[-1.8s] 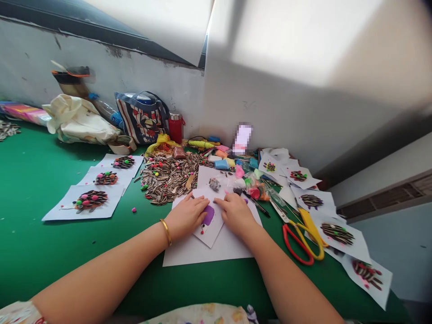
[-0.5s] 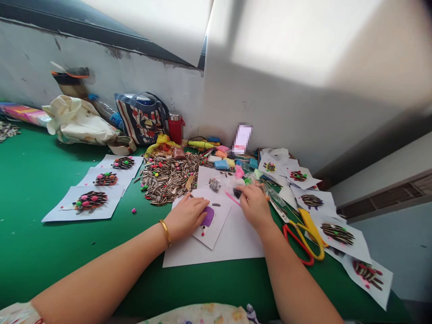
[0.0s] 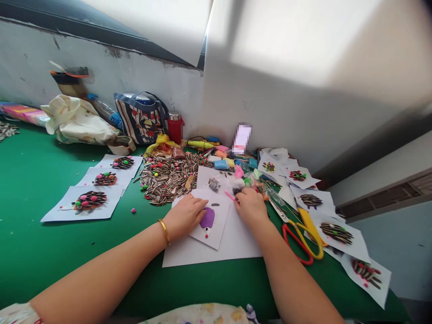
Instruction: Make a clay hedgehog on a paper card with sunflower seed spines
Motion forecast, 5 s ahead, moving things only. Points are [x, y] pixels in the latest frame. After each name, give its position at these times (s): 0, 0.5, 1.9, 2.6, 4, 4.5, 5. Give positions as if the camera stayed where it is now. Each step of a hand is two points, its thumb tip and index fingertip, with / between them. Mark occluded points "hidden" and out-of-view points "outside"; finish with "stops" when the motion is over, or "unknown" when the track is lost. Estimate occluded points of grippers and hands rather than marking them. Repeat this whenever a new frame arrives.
pink sculpting tool: [230, 196] [228, 196] [219, 201] [219, 204] hidden hidden hidden
right hand: [236, 200]/[237, 202] [236, 203]/[235, 205] [226, 206]/[218, 199] [225, 209]/[218, 203] [217, 205]/[208, 200] [220, 207]/[219, 206] [221, 207]/[218, 207]

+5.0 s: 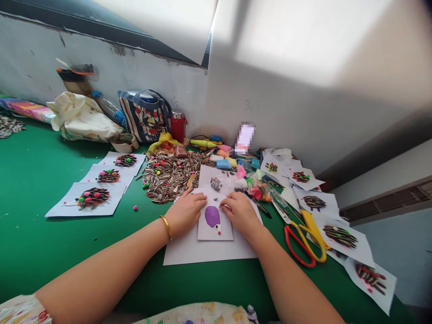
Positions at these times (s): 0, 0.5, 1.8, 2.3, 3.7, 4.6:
right hand: [222, 206]/[220, 206] [221, 209]/[218, 210] [226, 212]/[216, 210] [225, 211]/[215, 208] [221, 208]/[220, 207] [221, 202]/[213, 194]

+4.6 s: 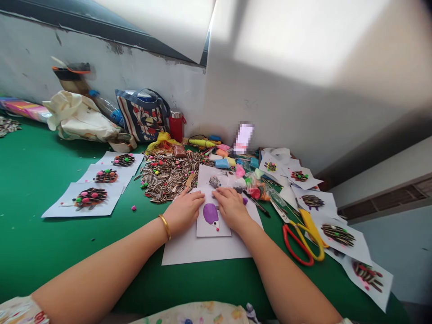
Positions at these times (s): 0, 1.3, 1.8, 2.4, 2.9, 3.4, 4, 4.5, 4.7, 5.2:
small grey clay piece: [213, 196] [216, 208] stops
right hand: [220, 202]/[212, 194] [217, 209]/[216, 210] [224, 208]/[216, 207] [224, 212]/[216, 212] [223, 214]/[213, 212] [223, 216]/[212, 213] [224, 214]/[216, 213] [222, 215]/[213, 213] [223, 214]/[213, 211] [223, 211]/[216, 209]

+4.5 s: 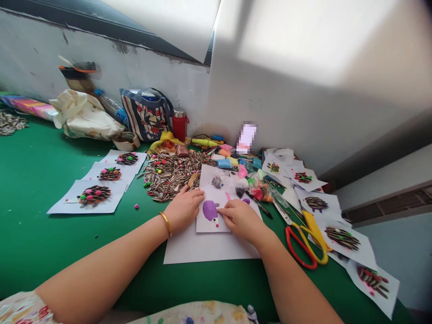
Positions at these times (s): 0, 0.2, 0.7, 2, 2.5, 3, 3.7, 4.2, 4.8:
pink sculpting tool: [228, 197] [228, 197] [228, 197] [234, 200] [238, 198] [225, 204] stops
left hand: [199, 204]/[208, 199] [199, 204]/[208, 198] [200, 204]/[208, 199] [208, 229]/[214, 195] [205, 222]/[211, 197] [204, 220]/[213, 200] [207, 225]/[213, 199] stops
right hand: [225, 215]/[215, 212] [225, 214]/[215, 211] [225, 211]/[219, 209] [237, 203]/[235, 202] [241, 199]/[240, 200] [233, 203]/[228, 203] [232, 202]/[228, 202] [229, 205]/[229, 208] [233, 201]/[231, 203]

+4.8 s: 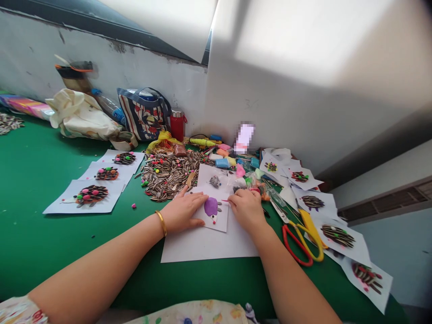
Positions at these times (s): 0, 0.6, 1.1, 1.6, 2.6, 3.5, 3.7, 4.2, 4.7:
right hand: [230, 200]/[228, 203] [229, 202]/[227, 204] [227, 205]/[226, 208] [227, 206]/[226, 210] [226, 209]/[227, 213] [231, 204]/[226, 199] [226, 208]/[220, 206] [224, 214]/[217, 207] [223, 214]/[215, 207]

